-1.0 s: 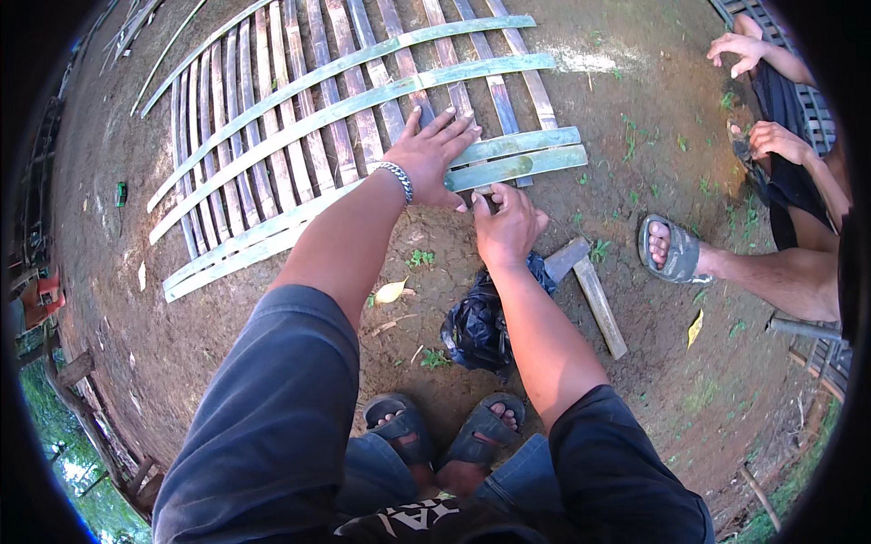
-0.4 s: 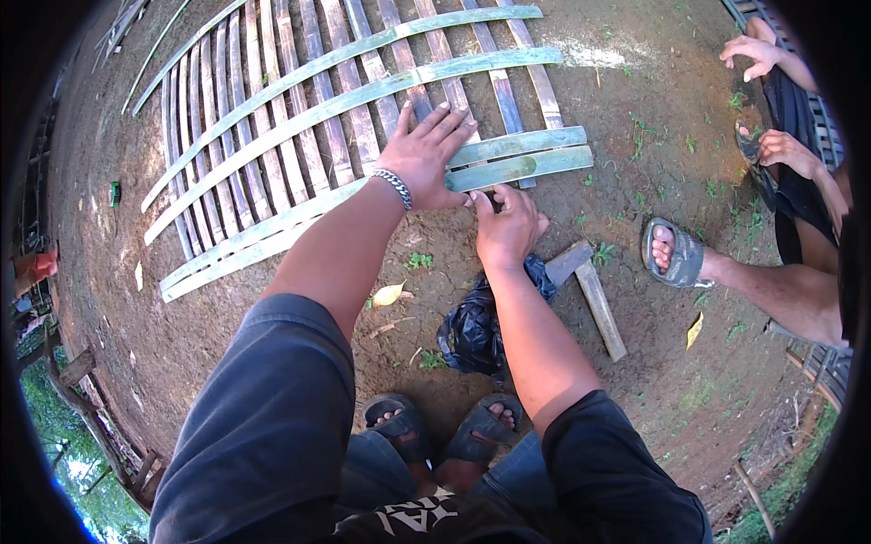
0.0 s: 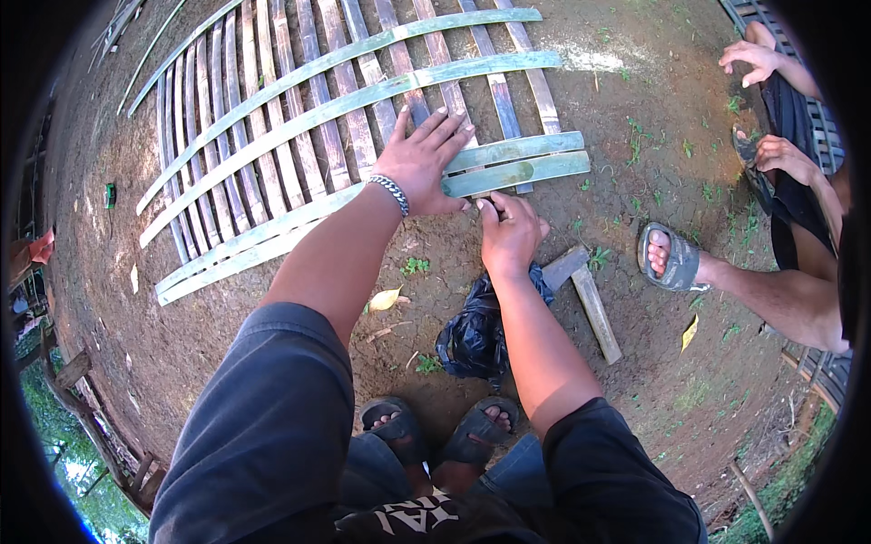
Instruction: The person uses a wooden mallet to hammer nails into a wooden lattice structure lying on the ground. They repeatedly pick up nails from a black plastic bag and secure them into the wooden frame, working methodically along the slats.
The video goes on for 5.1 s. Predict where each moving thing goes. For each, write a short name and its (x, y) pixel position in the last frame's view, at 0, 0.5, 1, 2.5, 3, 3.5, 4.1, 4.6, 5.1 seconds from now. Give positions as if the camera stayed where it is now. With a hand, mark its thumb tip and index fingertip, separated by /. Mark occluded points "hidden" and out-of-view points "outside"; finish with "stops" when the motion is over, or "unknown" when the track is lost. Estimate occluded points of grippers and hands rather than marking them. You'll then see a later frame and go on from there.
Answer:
left hand: (461, 205)/(466, 128) (460, 203)/(465, 127) (460, 203)/(476, 131) (467, 215)/(465, 145) (468, 218)/(479, 139) (469, 216)/(470, 139) (443, 155)/(459, 125) (467, 173)/(487, 144) (463, 172)/(483, 146)
right hand: (483, 207)/(492, 199) (483, 207)/(491, 197) (482, 206)/(491, 197) (516, 151)/(522, 140) (504, 127)/(506, 119) (496, 121)/(504, 113) (507, 118)/(515, 108) (509, 153)/(510, 143) (513, 335)/(510, 332)

